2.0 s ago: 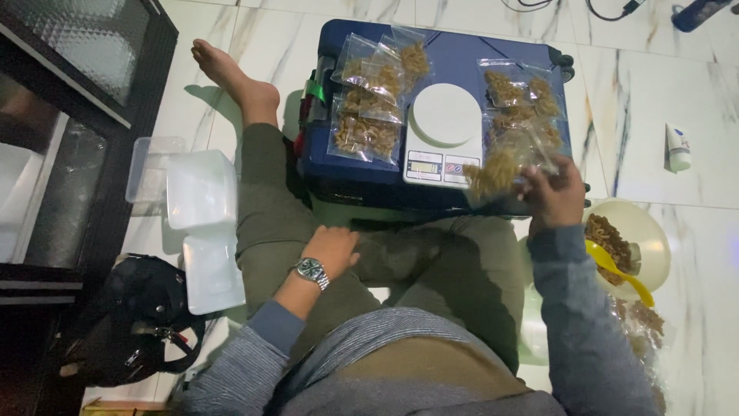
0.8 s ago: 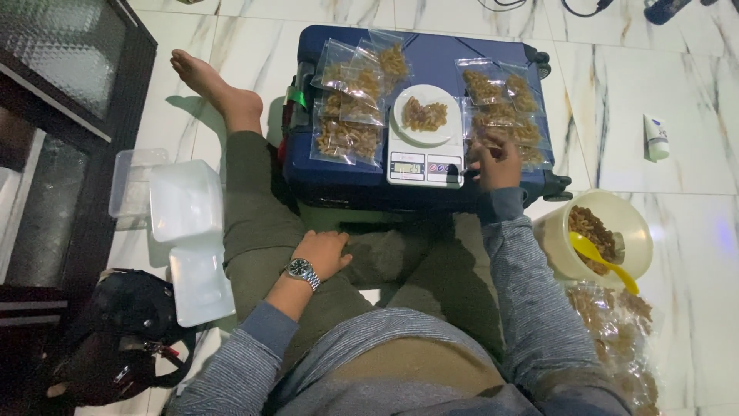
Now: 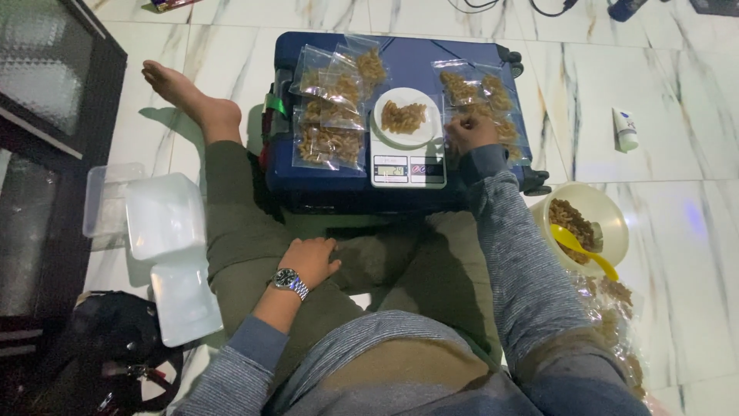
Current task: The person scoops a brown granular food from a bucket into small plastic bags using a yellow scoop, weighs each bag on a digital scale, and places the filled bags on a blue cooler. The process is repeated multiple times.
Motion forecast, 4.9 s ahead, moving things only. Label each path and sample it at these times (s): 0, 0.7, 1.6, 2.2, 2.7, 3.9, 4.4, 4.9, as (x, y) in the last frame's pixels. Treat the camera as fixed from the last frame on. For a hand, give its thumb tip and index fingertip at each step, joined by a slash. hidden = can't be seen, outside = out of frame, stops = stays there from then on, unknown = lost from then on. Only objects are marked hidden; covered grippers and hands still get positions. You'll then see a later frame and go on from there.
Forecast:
small clear plastic zip bag: hidden hidden hidden hidden (525, 265) (379, 238) (371, 242) (372, 250)
left hand: (338, 261)/(334, 246) (339, 262)/(333, 247) (350, 262)/(339, 247) (352, 269)/(338, 258) (364, 256)/(358, 246) (375, 266)/(373, 260) (371, 264)/(363, 270) (375, 265)/(367, 271)
right hand: (450, 124)/(452, 127) (535, 58)/(547, 43) (540, 316)/(567, 303) (561, 318)/(567, 316) (552, 289)/(550, 276) (377, 261)/(381, 255) (378, 263)/(380, 252) (377, 270)/(379, 265)

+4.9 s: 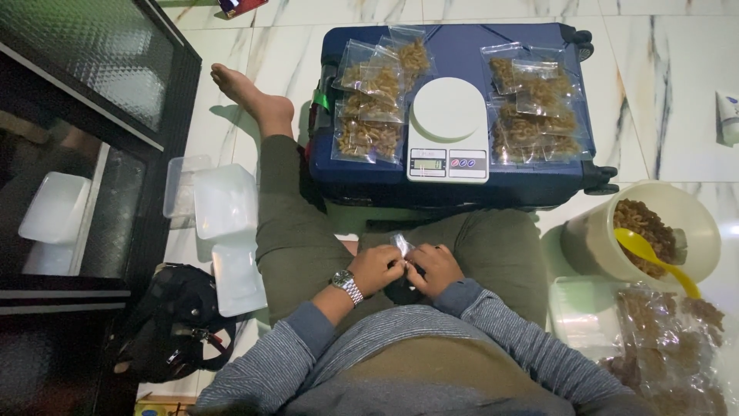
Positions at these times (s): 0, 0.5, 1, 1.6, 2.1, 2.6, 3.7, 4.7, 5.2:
small clear plastic zip bag: (402, 246) (407, 260) (404, 258) (407, 261) (406, 251) (397, 248) (393, 239) stops
yellow plastic scoop: (648, 254) (648, 254) (648, 254) (648, 254) (648, 254) (632, 242) (633, 229) (652, 242) (645, 245)
left hand: (402, 262)/(395, 267) (419, 291)/(416, 236) (412, 277)/(413, 236) (412, 280)/(414, 242) (408, 265)/(410, 234) (400, 258)/(402, 230) (397, 257)/(397, 219) (395, 256)/(393, 217) (397, 256)/(390, 216)
right hand: (407, 266)/(409, 262) (419, 258)/(410, 255) (417, 261)/(400, 248) (420, 266)/(403, 251) (522, 269)/(520, 263) (649, 255)/(673, 257) (660, 247)/(662, 244) (680, 271)/(684, 276) (671, 272)/(680, 275)

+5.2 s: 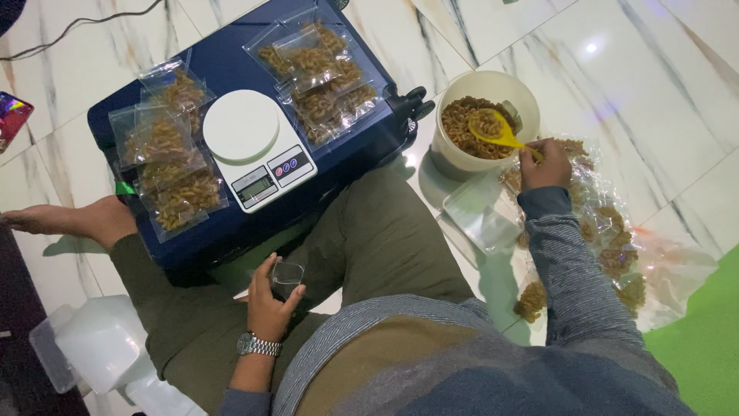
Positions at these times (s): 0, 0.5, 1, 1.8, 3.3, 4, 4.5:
small clear plastic zip bag: (286, 276) (288, 275) (288, 277) (281, 275) (263, 295) (306, 274) (307, 275)
yellow plastic scoop: (500, 134) (501, 134) (499, 132) (311, 244) (428, 100) (473, 155) (473, 155)
left hand: (303, 289)/(273, 258) (305, 288)/(274, 257) (303, 290)/(274, 258) (296, 285)/(264, 258) (237, 290)/(239, 264) (284, 272)/(283, 267) (294, 278)/(292, 273)
right hand: (523, 149)/(530, 147) (523, 150)/(530, 147) (524, 149)/(529, 147) (347, 235)/(344, 229) (474, 134)/(469, 122) (336, 250)/(332, 225) (312, 272)/(316, 266)

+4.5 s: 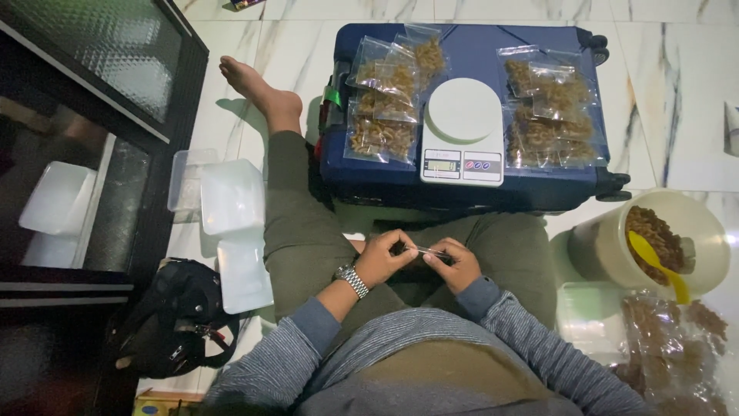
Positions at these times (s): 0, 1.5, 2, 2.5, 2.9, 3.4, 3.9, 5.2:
small clear plastic zip bag: (420, 257) (418, 262) (407, 240) (495, 129) (471, 112) (469, 113) (469, 113) (543, 75)
left hand: (415, 251)/(413, 246) (417, 259)/(414, 256) (384, 228)/(383, 226) (393, 237)/(391, 230) (397, 241)/(396, 236) stops
right hand: (424, 257)/(428, 255) (420, 260)/(423, 257) (419, 258)/(426, 244) (504, 148)/(519, 133) (483, 128)/(503, 111) (509, 133)/(522, 135) (497, 126)/(514, 132) (556, 92)/(554, 81)

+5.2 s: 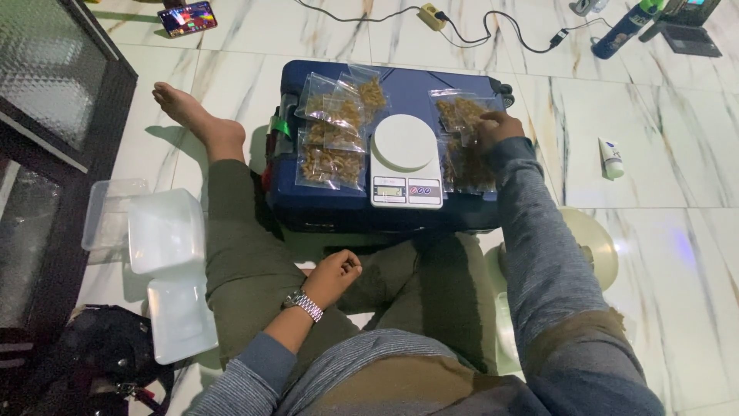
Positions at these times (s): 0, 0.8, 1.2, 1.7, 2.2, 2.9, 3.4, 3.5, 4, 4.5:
small clear plastic zip bag: (471, 116) (495, 121) stops
small clear plastic zip bag: hidden hidden hidden hidden (547, 318) (433, 267) (387, 264) (381, 270) (378, 263) (375, 263)
left hand: (359, 269)/(358, 264) (366, 271)/(363, 266) (367, 271)/(362, 267) (372, 273)/(367, 268) (371, 274)/(366, 269) (360, 267)/(362, 268) (373, 267)/(363, 260) (389, 285)/(378, 278) (379, 282)/(372, 281) (383, 284)/(373, 286)
right hand: (482, 129)/(480, 120) (522, 327)/(528, 314) (511, 328)/(522, 309) (520, 314)/(528, 296) (556, 311)/(557, 311) (434, 258)/(429, 255) (394, 265)/(396, 263) (384, 276)/(387, 272) (382, 280)/(392, 276) (388, 283)/(380, 278)

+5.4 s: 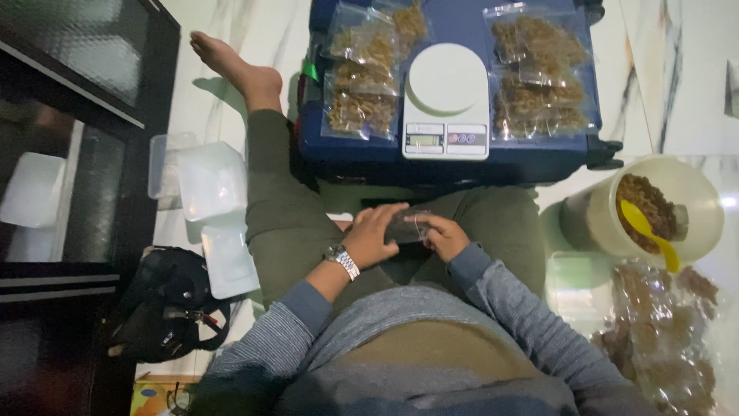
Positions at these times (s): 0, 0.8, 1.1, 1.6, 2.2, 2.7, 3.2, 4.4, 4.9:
small clear plastic zip bag: (411, 226) (403, 239) (406, 240) (399, 226) (391, 225) (386, 221) stops
yellow plastic scoop: (645, 230) (645, 230) (645, 230) (645, 230) (635, 222) (670, 220) (630, 205) (646, 223) (656, 224)
left hand: (396, 244)/(405, 207) (406, 254)/(413, 219) (408, 258)/(414, 220) (403, 241)/(402, 207) (394, 239)/(396, 209) (393, 232)/(391, 203) (392, 238)/(389, 200) stops
right hand: (429, 233)/(414, 220) (415, 245)/(397, 231) (418, 244)/(400, 232) (485, 229)/(477, 217) (646, 234)/(681, 209) (698, 233)/(699, 236) (646, 219)/(651, 224) (667, 250)/(676, 251) (673, 252)/(681, 254)

